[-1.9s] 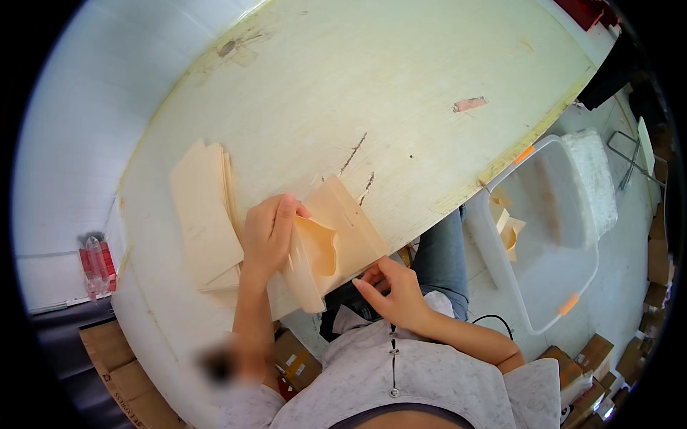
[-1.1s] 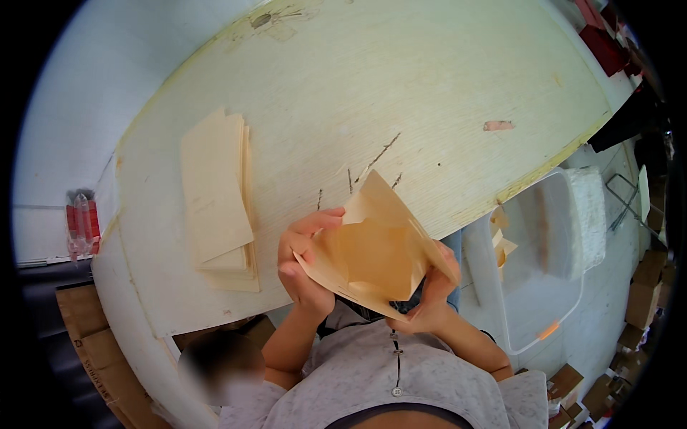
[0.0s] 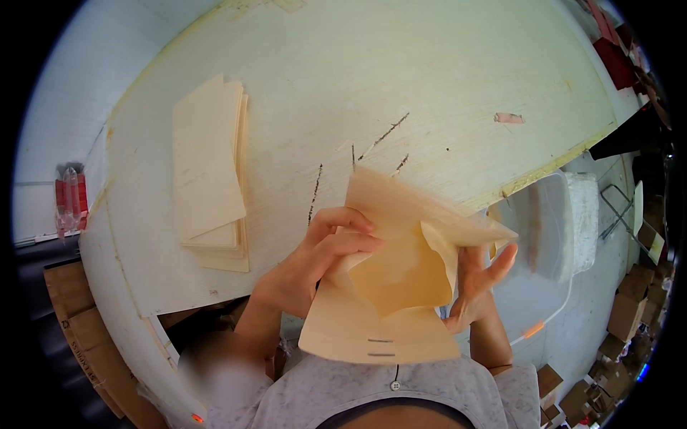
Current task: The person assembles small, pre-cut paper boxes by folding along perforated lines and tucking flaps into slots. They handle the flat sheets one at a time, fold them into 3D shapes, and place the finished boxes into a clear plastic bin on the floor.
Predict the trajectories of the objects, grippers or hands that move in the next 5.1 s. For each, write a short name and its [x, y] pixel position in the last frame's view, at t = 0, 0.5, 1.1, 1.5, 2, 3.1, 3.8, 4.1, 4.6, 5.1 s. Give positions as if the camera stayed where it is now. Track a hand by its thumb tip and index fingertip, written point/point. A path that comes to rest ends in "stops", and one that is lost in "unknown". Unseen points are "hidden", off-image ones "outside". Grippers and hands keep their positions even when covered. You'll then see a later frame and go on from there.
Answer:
beige die-cut paper box: [399, 268] [402, 275] [399, 281] [412, 291] [394, 260] [354, 268] [415, 255] [425, 250] [427, 262] [444, 280]
left hand: [368, 298]/[375, 247] [373, 293]/[375, 254] [366, 309]/[316, 224] [383, 314]/[371, 283] [369, 268]/[358, 249] [348, 260]/[354, 247] [446, 250]/[435, 241] [457, 244]/[452, 232] [463, 246]/[453, 245] [491, 262]/[478, 265]
right hand: [415, 319]/[505, 243] [435, 279]/[434, 237] [411, 303]/[429, 295] [401, 318]/[448, 286] [428, 262]/[429, 251] [455, 283]/[433, 265] [511, 277]/[489, 264] [516, 274]/[496, 263] [511, 283]/[495, 271] [515, 300]/[501, 290]

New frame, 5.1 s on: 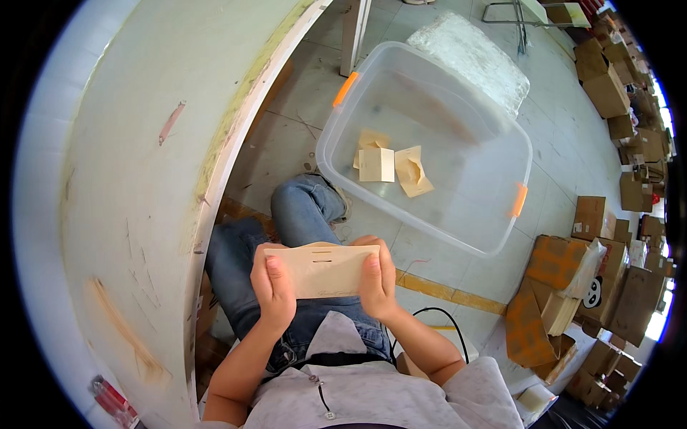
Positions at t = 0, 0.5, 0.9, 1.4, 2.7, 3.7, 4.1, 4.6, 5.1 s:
beige die-cut paper box: [323, 271] [338, 264] [347, 254] [364, 213] [418, 140] stops
beige die-cut paper sheet: [114, 327] [114, 327] [114, 327] [114, 327] [124, 319] [110, 330] [181, 239] [162, 245] [171, 253]
left hand: [271, 258]/[287, 258] [274, 259]/[290, 257] [311, 295]/[268, 230] [316, 282]/[319, 259] [133, 351]/[120, 346] [120, 368]/[106, 350] [198, 326]/[187, 304] [150, 317]/[146, 304] [135, 288]/[133, 277]
right hand: [374, 254]/[353, 254] [373, 253]/[353, 252] [349, 300]/[379, 220] [380, 259]/[377, 257] [359, 242]/[360, 233] [303, 261]/[299, 252] [212, 285]/[183, 261] [184, 272]/[147, 266] [185, 277]/[156, 253]

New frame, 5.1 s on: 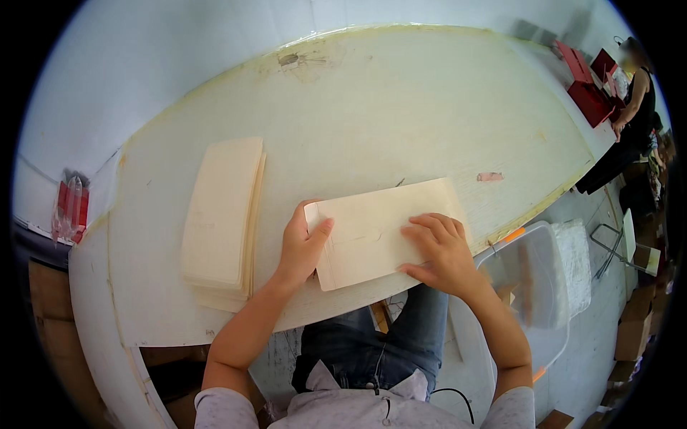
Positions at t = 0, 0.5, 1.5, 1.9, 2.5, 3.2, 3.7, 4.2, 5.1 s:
beige die-cut paper sheet: [384, 233] [401, 242] [407, 299] [405, 307] [391, 297] [401, 294] [386, 303] [368, 292] [368, 239]
left hand: [328, 219]/[327, 207] [344, 240]/[350, 216] [351, 266]/[355, 256] [347, 258]/[354, 242] [381, 267]/[383, 257] [409, 271]/[421, 252] [406, 277]/[418, 257] [372, 256]/[375, 248] [286, 261]/[332, 235]
right hand: [406, 266]/[411, 230] [379, 295]/[379, 251] [401, 240]/[378, 253] [386, 239]/[357, 249] [420, 257]/[420, 246] [433, 259]/[431, 252] [438, 268]/[433, 259] [418, 213]/[406, 230] [425, 285]/[432, 263]

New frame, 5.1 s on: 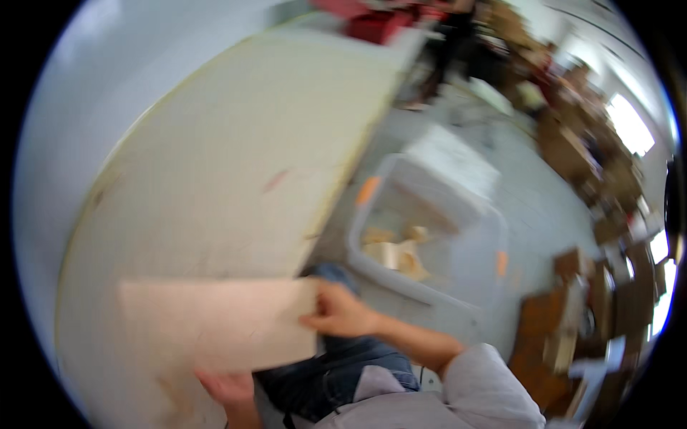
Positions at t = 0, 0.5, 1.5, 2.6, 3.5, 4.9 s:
beige die-cut paper sheet: [220, 324] [297, 309] [311, 304] [277, 312] [196, 346] [216, 307]
left hand: [193, 376]/[204, 335] [295, 329]/[291, 318] [323, 330]/[323, 308] [340, 337]/[336, 322] [246, 340]/[233, 325] [220, 349]/[212, 335]
right hand: [300, 318]/[293, 295] [384, 324]/[388, 308] [385, 321]/[388, 297] [365, 313]/[366, 279] [272, 303]/[252, 284] [287, 284]/[276, 261]

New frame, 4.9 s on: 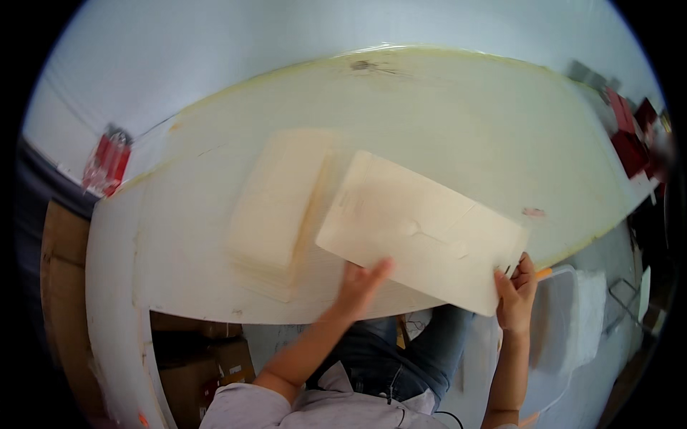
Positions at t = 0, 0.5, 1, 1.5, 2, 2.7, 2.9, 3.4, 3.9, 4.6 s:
beige die-cut paper sheet: [423, 233] [437, 245] [437, 234] [465, 251] [475, 257] [488, 265] [495, 279] [466, 264] [480, 261] [463, 241]
left hand: [390, 262]/[390, 246] [413, 268]/[415, 250] [422, 257]/[384, 213] [450, 262]/[433, 212] [455, 261]/[450, 220] [462, 292]/[463, 238] [473, 298]/[468, 240] [461, 267]/[441, 223] [482, 256]/[459, 214] [462, 226]/[433, 201]
right hand: [489, 273]/[494, 250] [448, 296]/[491, 242] [424, 298]/[480, 257] [458, 291]/[509, 263] [466, 295]/[505, 287] [490, 306]/[532, 290] [479, 295]/[535, 270] [469, 277]/[509, 239] [478, 267]/[501, 241] [470, 231]/[477, 213]

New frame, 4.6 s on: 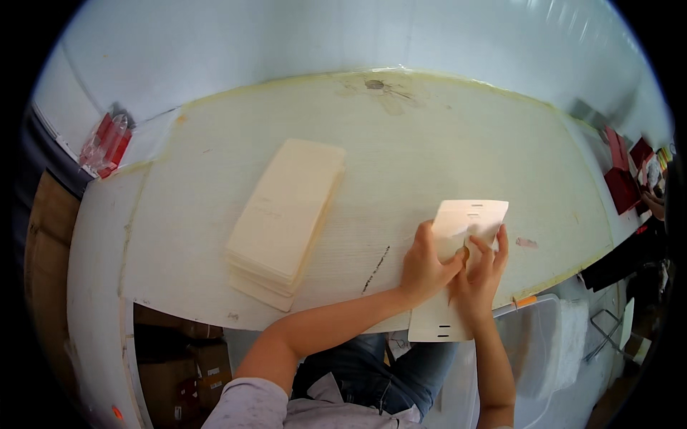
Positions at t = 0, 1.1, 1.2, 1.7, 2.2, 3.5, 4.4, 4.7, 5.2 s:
beige die-cut paper sheet: [462, 266] [451, 263] [449, 263] [451, 270] [450, 277] [453, 279] [499, 299] [511, 322] [496, 364]
left hand: [462, 252]/[437, 226] [453, 246]/[440, 222] [451, 244]/[438, 220] [454, 251]/[443, 223] [437, 243]/[453, 233] [430, 245]/[447, 229] [459, 306]/[462, 280] [478, 326]/[483, 295] [487, 367]/[504, 315]
right hand: [469, 257]/[477, 241] [456, 290]/[458, 274] [441, 303]/[450, 281] [428, 304]/[440, 302] [435, 307]/[450, 296] [485, 314]/[487, 293] [461, 326]/[505, 305] [489, 341]/[526, 326] [492, 373]/[517, 352]

